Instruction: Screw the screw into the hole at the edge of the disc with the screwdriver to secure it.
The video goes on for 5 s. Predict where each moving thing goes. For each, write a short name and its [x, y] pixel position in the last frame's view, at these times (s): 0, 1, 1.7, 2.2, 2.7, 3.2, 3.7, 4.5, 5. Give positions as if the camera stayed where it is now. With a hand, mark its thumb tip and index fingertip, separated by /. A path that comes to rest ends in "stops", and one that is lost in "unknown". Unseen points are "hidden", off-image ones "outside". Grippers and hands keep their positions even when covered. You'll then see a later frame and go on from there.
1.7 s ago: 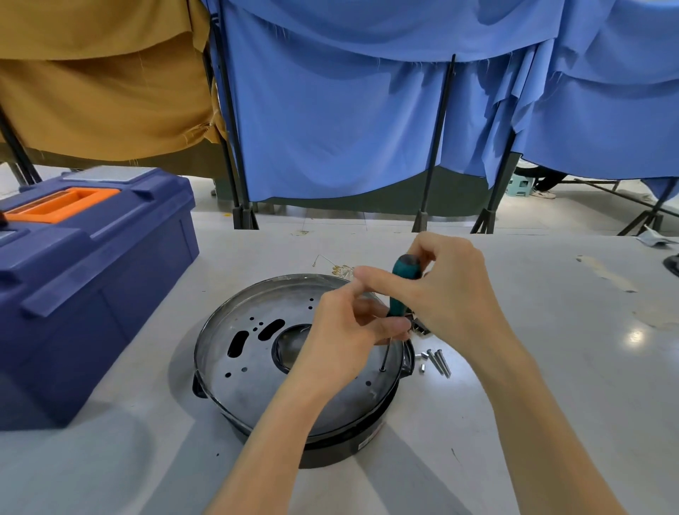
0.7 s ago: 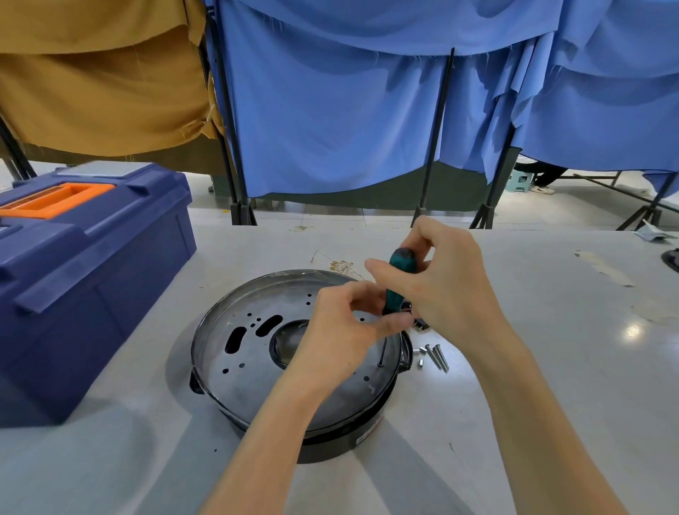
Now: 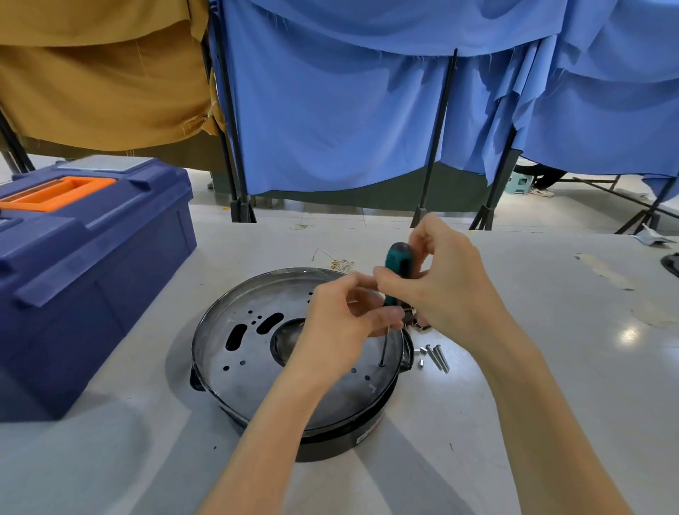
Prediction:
teal-handled screwdriver: [393, 295] [392, 298] [385, 294] [390, 297] [391, 295] [393, 296] [391, 296] [392, 302] [375, 295]
left hand: [401, 312]/[391, 289] [381, 313]/[392, 303] [390, 309]/[387, 298] [390, 309]/[401, 305] [390, 307]/[394, 300] [397, 306]/[387, 295] [391, 301]/[391, 298] [379, 309]/[393, 301] [370, 305]/[386, 303]
right hand: [369, 269]/[406, 256] [369, 261]/[384, 248] [366, 263]/[385, 247] [368, 259]/[384, 239] [376, 250]/[386, 240] [368, 256]/[402, 249] [360, 256]/[393, 253] [358, 264]/[390, 254] [365, 258]/[368, 239]

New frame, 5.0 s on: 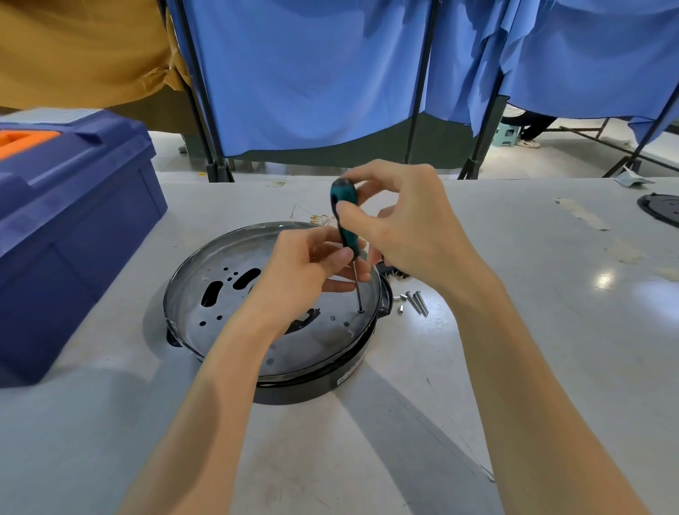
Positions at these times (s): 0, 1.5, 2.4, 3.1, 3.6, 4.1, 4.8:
teal-handled screwdriver: [349, 240] [446, 204] [385, 255] [385, 245] [387, 243] [388, 237] [392, 249]
left hand: [345, 252]/[361, 248] [388, 317]/[359, 312] [366, 335]/[358, 320] [345, 280]/[350, 282] [381, 315]/[379, 292] [382, 257]/[349, 293] [354, 333]/[345, 329]
right hand: [335, 200]/[338, 180] [438, 128]/[448, 160] [368, 264]/[391, 267] [369, 255]/[393, 259] [369, 251]/[389, 259] [370, 247]/[384, 254] [376, 264]/[380, 272]

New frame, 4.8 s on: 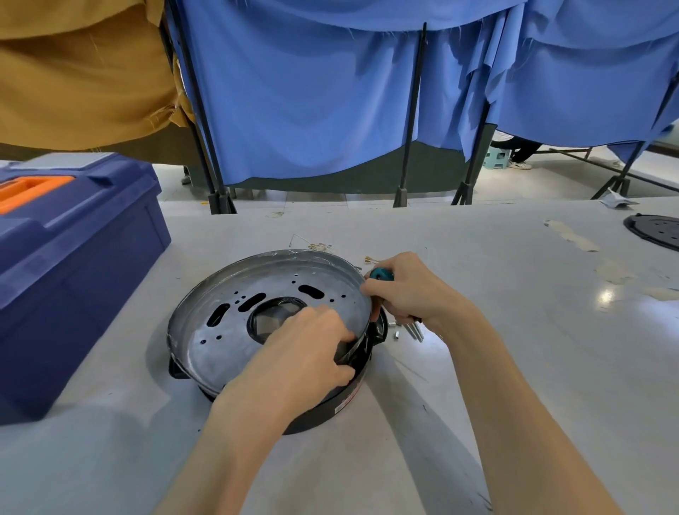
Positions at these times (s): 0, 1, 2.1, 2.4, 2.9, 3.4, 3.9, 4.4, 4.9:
teal-handled screwdriver: [384, 277] [388, 272] [387, 276] [389, 279] [388, 285] [391, 286] [390, 290] [391, 285] [397, 302]
perforated metal disc: [272, 320] [272, 319] [271, 324] [273, 329] [275, 331] [278, 332] [277, 331] [278, 330] [284, 341]
round black appliance housing: [278, 349] [278, 349] [278, 349] [278, 349] [278, 349] [278, 349] [278, 349] [278, 349] [288, 361]
small silver screw: hidden hidden hidden hidden hidden hidden [358, 352] [357, 356] [359, 378]
left hand: [349, 361]/[341, 357] [351, 345]/[338, 350] [345, 349]/[340, 357] [351, 353]/[347, 354] [353, 364]/[348, 368] [362, 376]/[362, 367] [383, 419]/[362, 329] [358, 371]/[350, 328] [354, 401]/[353, 365]
right hand: [370, 292]/[374, 300] [370, 286]/[372, 284] [373, 291]/[376, 293] [374, 293]/[386, 297] [373, 303]/[378, 302] [377, 304]/[389, 303] [375, 308]/[387, 309] [354, 280]/[382, 304] [361, 328]/[406, 305]

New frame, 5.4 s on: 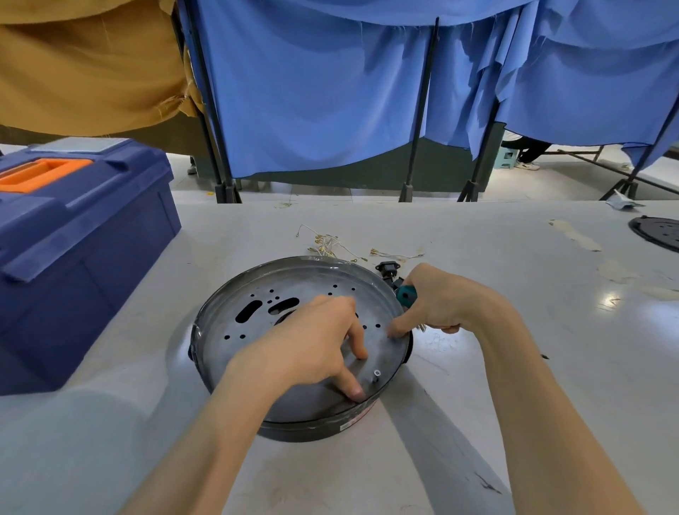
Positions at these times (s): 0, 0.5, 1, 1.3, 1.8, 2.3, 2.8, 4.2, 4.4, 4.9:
teal-handled screwdriver: [407, 295] [415, 282] [404, 290] [410, 284] [463, 261] [437, 287] [433, 289] [423, 300] [430, 292] [425, 299]
perforated metal disc: [301, 337] [293, 360] [306, 356] [317, 354] stops
round black appliance housing: [302, 359] [293, 382] [304, 378] [315, 376] stops
small silver screw: [376, 376] [385, 383] [397, 380] [410, 371] [408, 370] [410, 368] [409, 368] [410, 376] stops
left hand: [365, 403]/[362, 357] [381, 412]/[386, 346] [390, 404]/[392, 347] [405, 392]/[400, 334] [408, 393]/[403, 338] [408, 392]/[399, 338] [409, 392]/[400, 336] [412, 392]/[405, 328] stops
right hand: [388, 335]/[414, 304] [372, 298]/[410, 307] [384, 318]/[414, 301] [381, 301]/[417, 299] [464, 179]/[470, 217] [429, 216]/[443, 236] [428, 215]/[437, 243] [433, 236]/[381, 235] [430, 248]/[419, 242] [432, 234]/[379, 253]

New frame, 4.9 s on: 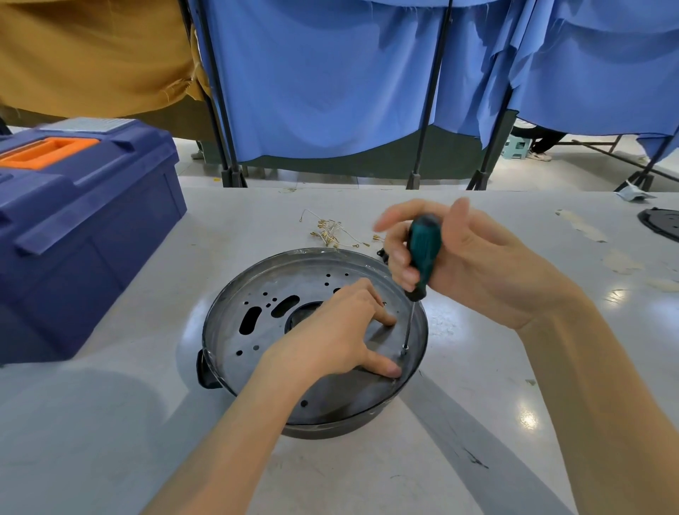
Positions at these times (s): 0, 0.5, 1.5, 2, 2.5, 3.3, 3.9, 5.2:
teal-handled screwdriver: [419, 277] [413, 276] [431, 276] [443, 279] [443, 282] [426, 274] [430, 274] [438, 280]
right hand: [428, 214]/[376, 232] [403, 230]/[388, 221] [428, 253]/[394, 226] [422, 253]/[413, 229] [428, 256]/[414, 233] [403, 229]/[400, 226] [424, 237]/[404, 201] [428, 253]/[405, 224]

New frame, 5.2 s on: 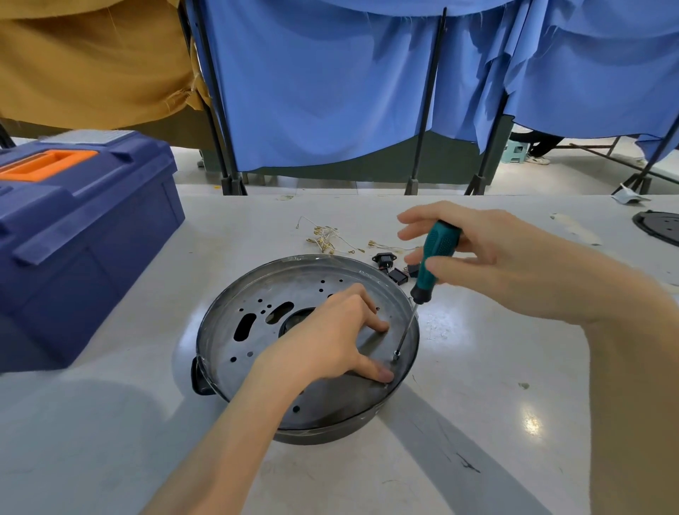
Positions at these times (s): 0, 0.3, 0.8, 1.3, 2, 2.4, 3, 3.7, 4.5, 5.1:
teal-handled screwdriver: [425, 285] [419, 284] [424, 285] [421, 285] [412, 281] [415, 280] [419, 284] [408, 282] [415, 283] [417, 284]
right hand: [415, 259]/[393, 231] [396, 248]/[392, 242] [410, 243]/[391, 237] [409, 264]/[391, 228] [379, 244]/[397, 234] [391, 240]/[390, 217] [402, 244]/[391, 223] [373, 250]/[378, 228] [398, 251]/[389, 208] [381, 243]/[396, 233]

